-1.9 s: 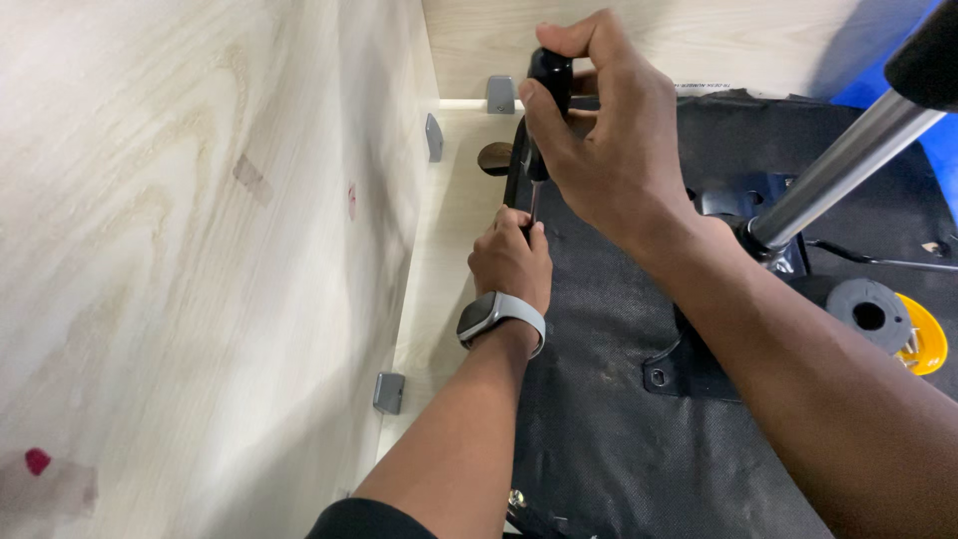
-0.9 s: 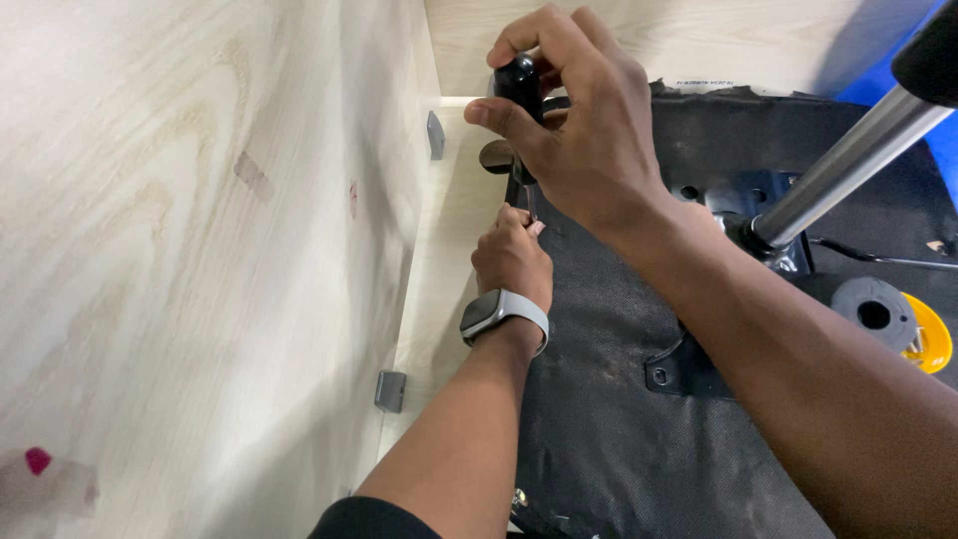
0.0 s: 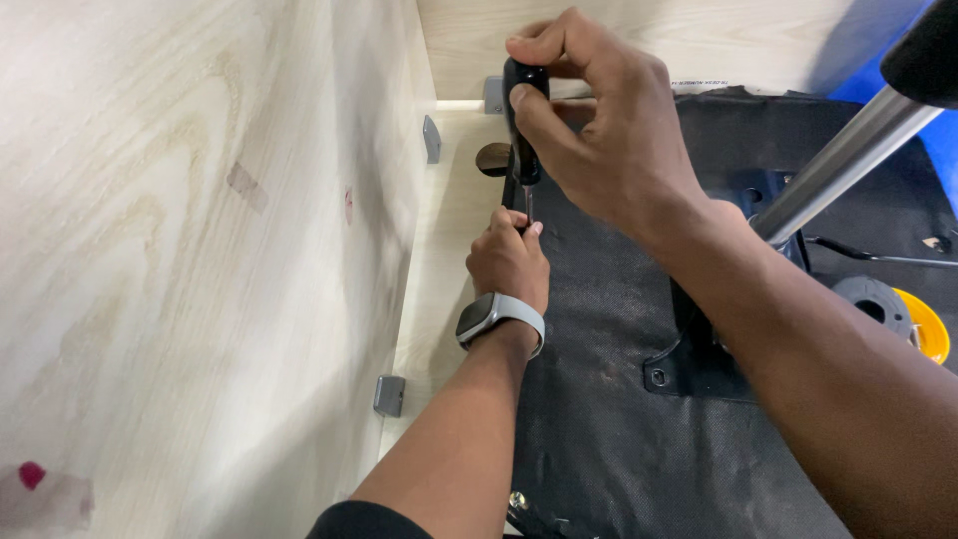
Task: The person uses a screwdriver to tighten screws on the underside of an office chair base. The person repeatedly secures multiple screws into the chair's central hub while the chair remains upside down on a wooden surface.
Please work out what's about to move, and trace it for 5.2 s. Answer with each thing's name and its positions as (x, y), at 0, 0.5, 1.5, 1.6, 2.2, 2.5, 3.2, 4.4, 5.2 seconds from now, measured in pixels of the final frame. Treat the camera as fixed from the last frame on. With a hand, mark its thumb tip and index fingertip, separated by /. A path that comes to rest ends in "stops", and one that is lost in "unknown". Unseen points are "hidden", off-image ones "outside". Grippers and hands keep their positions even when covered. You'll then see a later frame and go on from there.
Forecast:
black-handled screwdriver: (527, 147) (517, 149) (527, 143) (527, 144) (540, 143) (529, 143) (547, 141) (687, 206) (712, 312)
silver screw: (528, 228) (526, 226) (528, 225) (527, 229) (530, 228) (530, 229) (532, 233) (674, 174) (674, 174)
left hand: (532, 225)/(523, 227) (528, 224)/(521, 225) (529, 225)/(525, 230) (531, 225)/(526, 228) (535, 222)/(525, 229) (534, 222)/(528, 227) (537, 223)/(528, 223) (526, 233)/(533, 225) (545, 235)/(553, 233)
right hand: (526, 92)/(523, 60) (515, 97)/(513, 61) (533, 87)/(536, 58) (522, 87)/(537, 62) (549, 83)/(558, 59) (514, 88)/(534, 58) (548, 91)/(570, 38) (690, 94)/(711, 88) (706, 181)/(718, 180)

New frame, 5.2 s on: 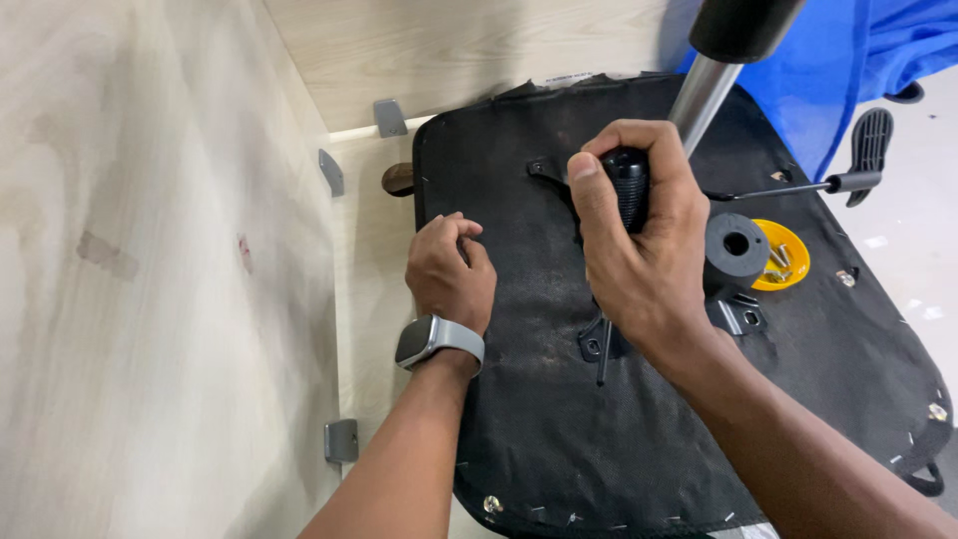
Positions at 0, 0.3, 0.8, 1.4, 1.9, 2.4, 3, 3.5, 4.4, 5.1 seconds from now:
black-handled screwdriver: (617, 269) (668, 275) (831, 233) outside outside outside outside outside outside outside
silver screw: hidden hidden hidden (819, 206) (819, 206) hidden hidden hidden (859, 128) (851, 158)
left hand: (465, 236)/(472, 231) (473, 232)/(479, 226) (523, 226)/(524, 219) (781, 207)/(786, 200) (907, 230)/(887, 219) (864, 214)/(841, 213) (879, 213)/(849, 198) (877, 214)/(843, 198) (885, 121)/(886, 109) (863, 151)/(865, 151)
right hand: (579, 153)/(589, 149) (644, 153)/(653, 156) (814, 82)/(798, 107) outside outside outside outside outside outside outside

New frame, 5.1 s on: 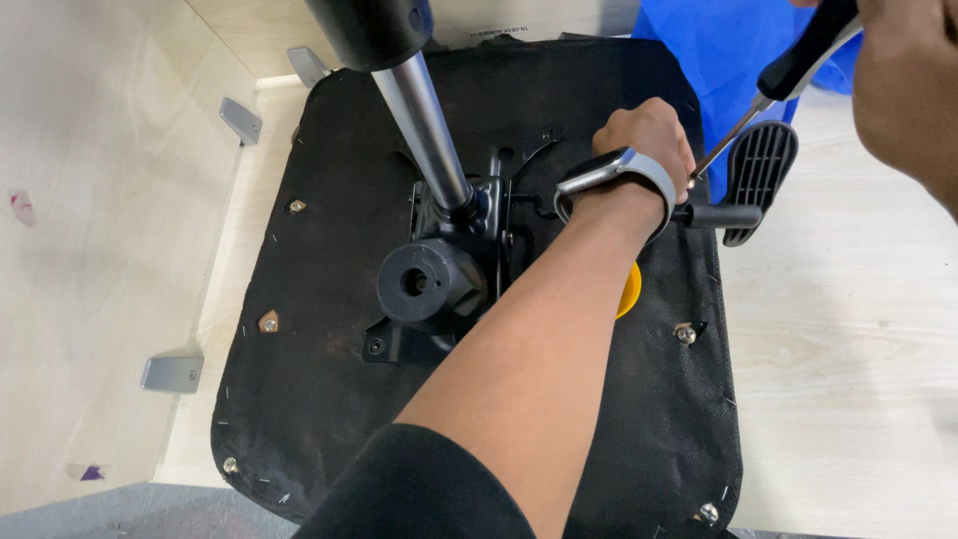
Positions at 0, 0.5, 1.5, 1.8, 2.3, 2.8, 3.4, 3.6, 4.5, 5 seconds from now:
black-handled screwdriver: (790, 70) (776, 70) (742, 68) (741, 70) (750, 69) (750, 71) (769, 77) (754, 68) stops
silver screw: (690, 183) (685, 179) (682, 181) (681, 183) (683, 186) (688, 184) (682, 191) (677, 190) stops
left hand: (684, 178)/(682, 179) (678, 187)/(677, 173) (682, 190)/(684, 169) (671, 184)/(684, 168) (673, 194)/(671, 174) (673, 175)/(650, 152) (659, 184)/(638, 164) (656, 183)/(633, 163) (657, 190)/(628, 155) (660, 187)/(641, 158)
right hand: outside/(805, 37) outside/(786, 27) (793, 7)/(773, 26) (799, 11)/(779, 29) (802, 4)/(777, 19) outside/(800, 13) outside outside (827, 17)/(832, 35) (807, 22)/outside

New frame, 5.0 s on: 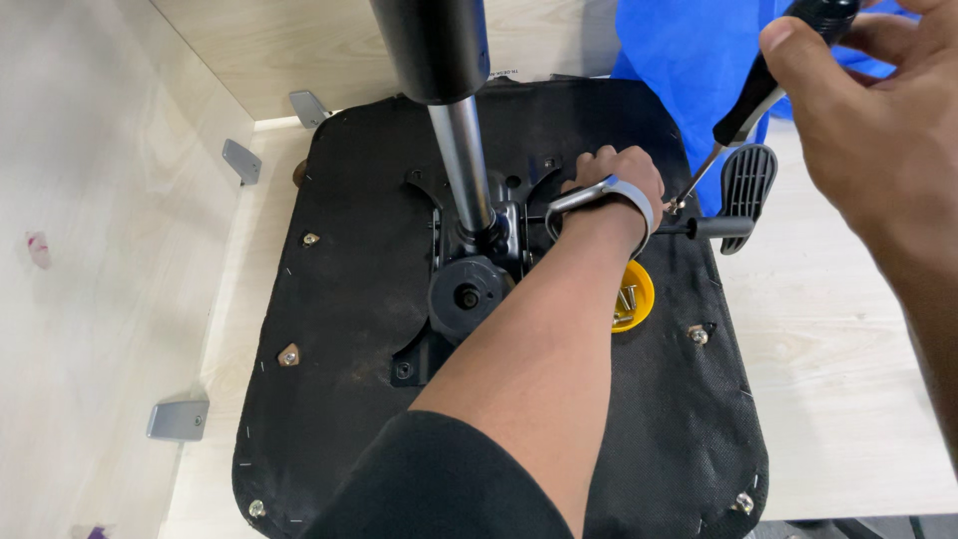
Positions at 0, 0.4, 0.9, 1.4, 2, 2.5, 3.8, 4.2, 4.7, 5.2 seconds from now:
black-handled screwdriver: (753, 99) (727, 93) (739, 97) (730, 96) (734, 93) (742, 100) (730, 105) (743, 103) stops
left hand: (662, 204)/(640, 178) (650, 201)/(664, 189) (659, 203)/(640, 179) (653, 202)/(633, 183) (657, 196)/(650, 192) (658, 199)/(641, 187) (662, 201)/(636, 184) (657, 198)/(645, 187) (656, 201)/(653, 196) (655, 200)/(660, 199)
right hand: (802, 54)/(802, 21) (790, 43)/outside (813, 43)/(797, 2) (821, 48)/(791, 16) (783, 48)/(789, 22) (800, 47)/(820, 16) (775, 54)/(795, 41) (816, 60)/(819, 70) (808, 48)/(820, 43) (803, 46)/(811, 42)

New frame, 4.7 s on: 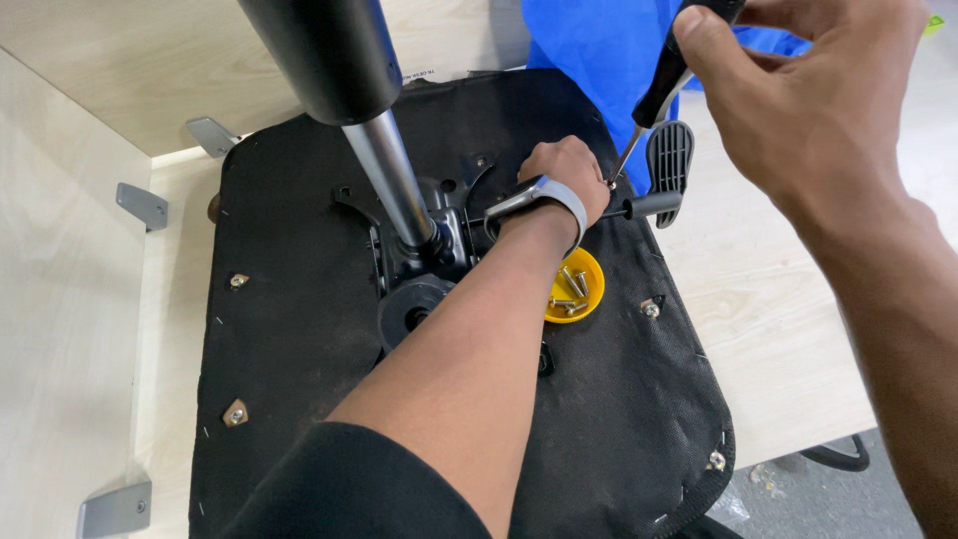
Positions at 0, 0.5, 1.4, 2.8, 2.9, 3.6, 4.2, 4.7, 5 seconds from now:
black-handled screwdriver: (665, 81) (662, 82) (665, 84) (650, 87) stops
right hand: (706, 25)/(716, 19) (701, 23)/(708, 19) (705, 24)/(713, 15) (704, 45)/(698, 12) (692, 44)/(692, 23) (674, 41)/(676, 17) (671, 44)/(677, 6) (678, 47)/(687, 14) (677, 46)/(703, 11)

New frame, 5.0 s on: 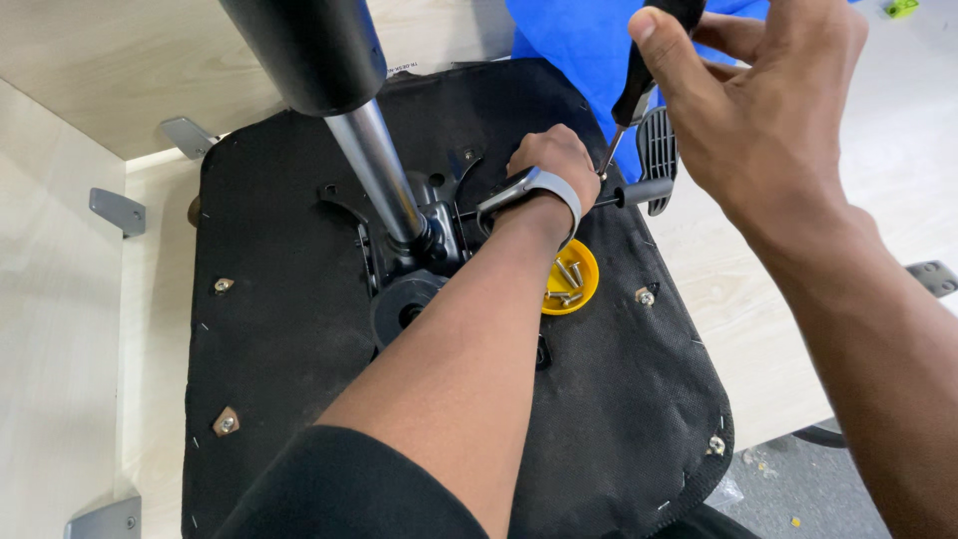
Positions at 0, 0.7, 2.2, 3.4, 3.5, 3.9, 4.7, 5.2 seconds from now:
left hand: (586, 170)/(568, 160) (587, 178)/(588, 173) (585, 162)/(569, 156) stops
right hand: (665, 29)/outside (674, 31)/outside (677, 26)/outside (691, 29)/outside (686, 30)/outside (672, 30)/outside (668, 31)/outside (656, 38)/(643, 8)

